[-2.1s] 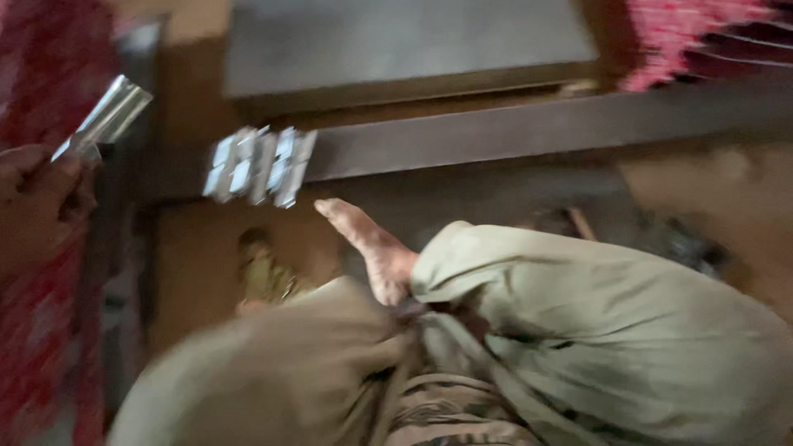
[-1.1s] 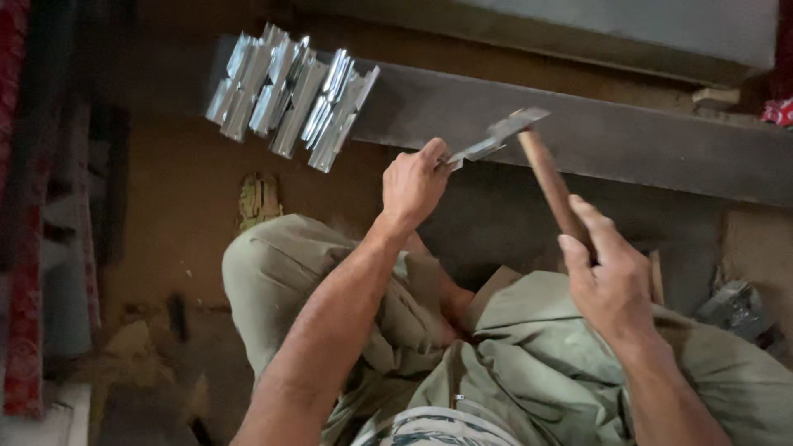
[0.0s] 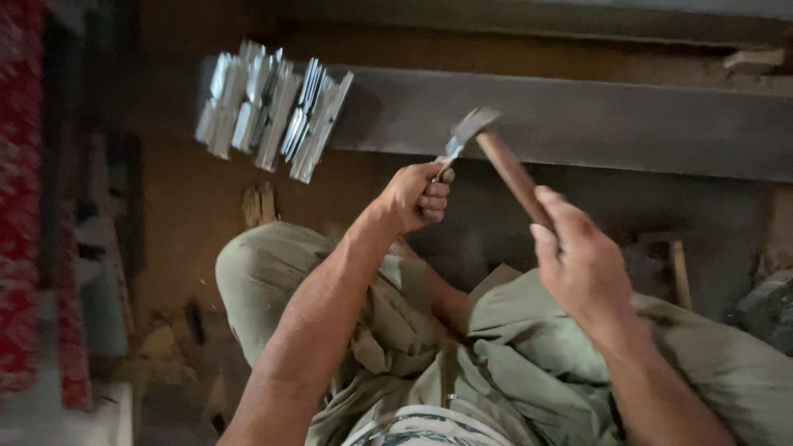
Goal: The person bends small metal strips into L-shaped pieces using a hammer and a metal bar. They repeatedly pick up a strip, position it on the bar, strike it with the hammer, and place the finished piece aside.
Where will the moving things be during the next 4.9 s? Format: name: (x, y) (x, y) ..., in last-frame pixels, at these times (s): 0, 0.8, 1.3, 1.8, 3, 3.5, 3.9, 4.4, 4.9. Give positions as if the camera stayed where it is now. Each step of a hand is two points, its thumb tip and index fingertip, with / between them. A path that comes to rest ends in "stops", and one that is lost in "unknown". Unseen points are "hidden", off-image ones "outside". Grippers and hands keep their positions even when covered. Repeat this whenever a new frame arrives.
hammer with wooden handle: (511, 173) (539, 154) (539, 154) (539, 154) (512, 167) (542, 181) stops
small shiny metal strip: (449, 155) (479, 258) (507, 233) (511, 215) (464, 113) (476, 158) (488, 215) (493, 211) (433, 189)
left hand: (442, 162)/(442, 177) (458, 253)/(474, 235) (459, 255)/(483, 191) (464, 217)/(513, 189) (486, 159)/(436, 69) (462, 165)/(438, 122) (469, 197)/(473, 214) (486, 216)/(473, 212) (218, 109)/(219, 97)
right hand: (540, 225)/(547, 188) (491, 266)/(499, 256) (514, 241)/(523, 220) (501, 226)/(510, 185) (550, 209)/(551, 173) (559, 190)/(578, 154) (503, 225)/(502, 215) (498, 216)/(501, 219) (547, 198)/(581, 190)

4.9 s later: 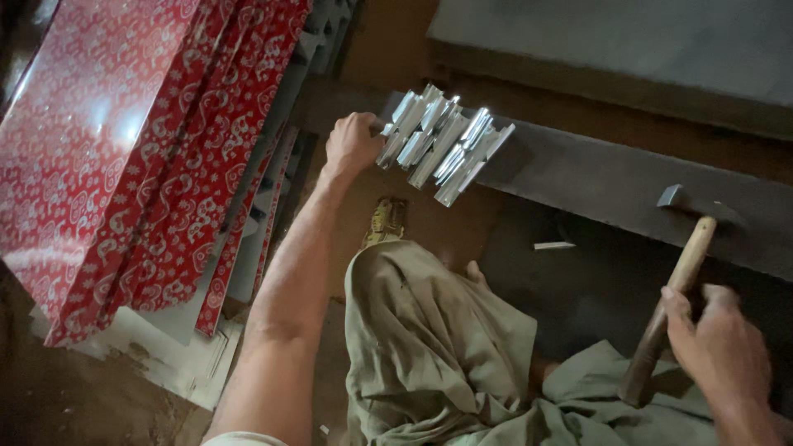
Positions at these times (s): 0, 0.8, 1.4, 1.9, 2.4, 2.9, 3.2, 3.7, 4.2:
hammer with wooden handle: (684, 275) (758, 217) (652, 237) (671, 227) (653, 238) (647, 234) (641, 229) (689, 276) (689, 276)
small shiny metal strip: (394, 124) (569, 170) (582, 193) (582, 192) (565, 200) (571, 199) (567, 199) (614, 308) (620, 294)
left hand: (378, 132)/(382, 123) (533, 172)/(534, 167) (560, 199)/(549, 192) (559, 197)/(548, 190) (551, 205)/(557, 223) (557, 208)/(563, 227) (555, 208)/(559, 228) (598, 299)/(610, 286) (598, 291)/(626, 266)
right hand: (674, 294)/(721, 298) (752, 296)/outside (676, 295)/(686, 256) (696, 290)/(708, 249) (676, 301)/(695, 268) (668, 296)/(684, 260) (673, 288)/(690, 256) (639, 328)/(651, 321) (621, 310)/(628, 302)

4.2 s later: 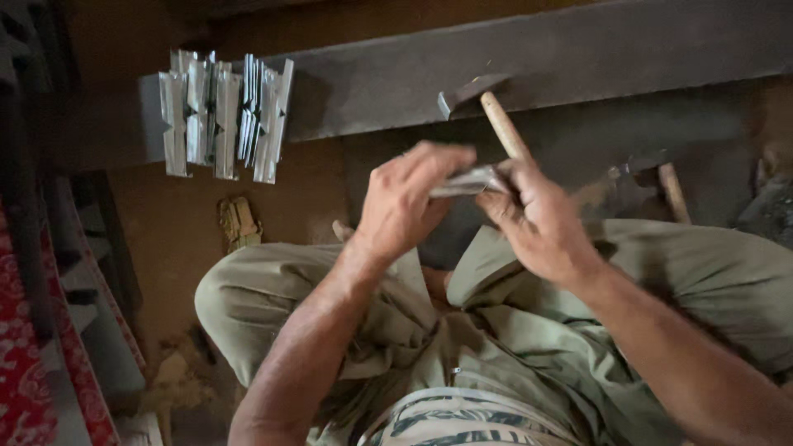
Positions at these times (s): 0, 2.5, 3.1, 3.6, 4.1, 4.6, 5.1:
hammer with wooden handle: (504, 130) (504, 130) (514, 102) (440, 112) (512, 49) (507, 117) (507, 117)
small shiny metal strip: (473, 183) (402, 81) (394, 86) (391, 86) (395, 93) (464, 151) (450, 172)
left hand: (455, 192)/(462, 157) (434, 103)/(377, 46) (433, 111)/(371, 52) (440, 114)/(378, 50) (436, 120)/(376, 55) (428, 144)/(472, 151) (450, 175)/(441, 172)
right hand: (481, 197)/(486, 185) (562, 146)/(562, 138) (558, 147)/(575, 102) (521, 148)/(515, 103) (543, 127)/(554, 80) (499, 165)/(496, 152) (463, 188)/(464, 187)

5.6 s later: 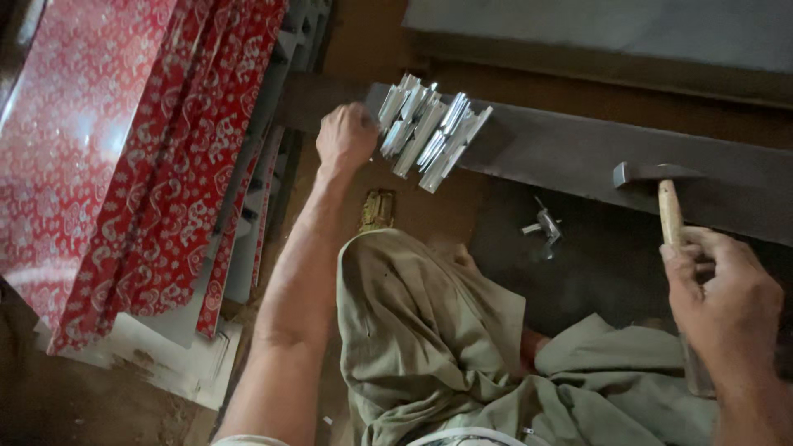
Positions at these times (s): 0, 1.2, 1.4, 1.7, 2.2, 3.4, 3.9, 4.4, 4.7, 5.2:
hammer with wooden handle: (673, 229) (640, 208) (634, 211) (663, 200) (663, 193) (674, 247) stops
small shiny metal strip: (388, 109) (586, 179) (583, 183) (583, 178) (570, 179) (613, 212) (579, 287) (613, 262) (605, 291) (586, 159)
left hand: (369, 120)/(366, 115) (557, 186)/(546, 183) (557, 185)/(548, 183) (556, 184)/(546, 183) (551, 191)/(547, 197) (573, 214)/(559, 213) (578, 286)/(593, 264) (569, 269)/(587, 210) (585, 272)/(602, 258) (576, 206)/(567, 128)
right hand: (670, 248)/(695, 239) (670, 265)/(683, 226) (671, 269)/(680, 229) (691, 259)/(705, 215) (688, 254)/(709, 217) (692, 275)/(724, 236) (597, 314)/(615, 315) (631, 292)/(656, 275) (580, 300)/(626, 287) (664, 257)/(707, 234)

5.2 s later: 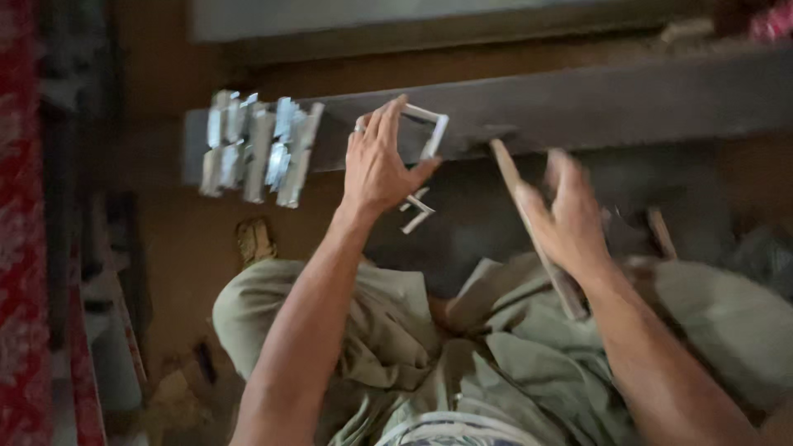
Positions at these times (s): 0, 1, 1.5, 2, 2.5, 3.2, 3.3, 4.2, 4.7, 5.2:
hammer with wooden handle: (520, 196) (481, 112) (488, 128) (514, 179) (514, 179) (524, 180) (523, 181) (526, 188) (521, 183) (525, 126)
small shiny metal strip: (432, 125) (428, 123) (425, 124) (463, 152) (475, 204) (392, 185) stops
small shiny metal strip: hidden hidden hidden hidden hidden hidden hidden (195, 125) (124, 124) (431, 141)
left hand: (439, 170)/(403, 102) (452, 162)/(408, 86) (447, 159)/(406, 86) (456, 174)/(438, 135) (468, 209)/(467, 196) (210, 125)/(210, 120) (210, 151)/(207, 150) (175, 139)/(177, 137) (124, 143)/(127, 142) (408, 160)/(403, 159)
right hand: (521, 189)/(544, 158) (523, 152)/(515, 108) (525, 162)/(524, 127) (538, 177)/(542, 147) (477, 223)/(484, 221) (511, 181)/(520, 169) (522, 175)/(531, 165) (525, 170)/(532, 170) (513, 211)/(544, 194) (550, 165)/(560, 126)

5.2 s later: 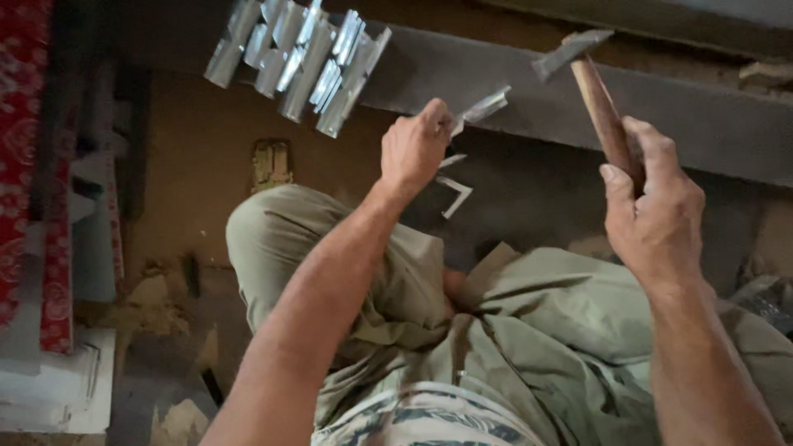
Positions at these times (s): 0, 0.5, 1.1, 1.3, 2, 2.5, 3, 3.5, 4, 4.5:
hammer with wooden handle: (603, 118) (528, 135) (570, 116) (531, 129) (541, 118) (620, 137) (620, 137) (620, 137) (620, 137) (583, 95)
small shiny metal strip: (478, 110) (466, 123) (469, 118) (458, 118) (464, 111) (501, 212) (505, 203) (512, 210) (513, 176) (480, 93)
left hand: (448, 123)/(443, 121) (458, 125)/(445, 120) (450, 134)/(443, 138) (445, 131)/(448, 149) (452, 127)/(453, 150) (492, 214)/(500, 194) (501, 201)/(519, 175) (488, 194)/(495, 186) (491, 198)/(502, 138) (480, 134)/(457, 50)
right hand: (604, 166)/(630, 129) (563, 175)/(570, 139) (580, 161)/(594, 128) (553, 175)/(564, 142) (554, 170)/(571, 137) (511, 231)/(522, 227) (500, 219)/(502, 213) (490, 235)/(527, 195) (526, 184)/(550, 144) (582, 163)/(599, 130)

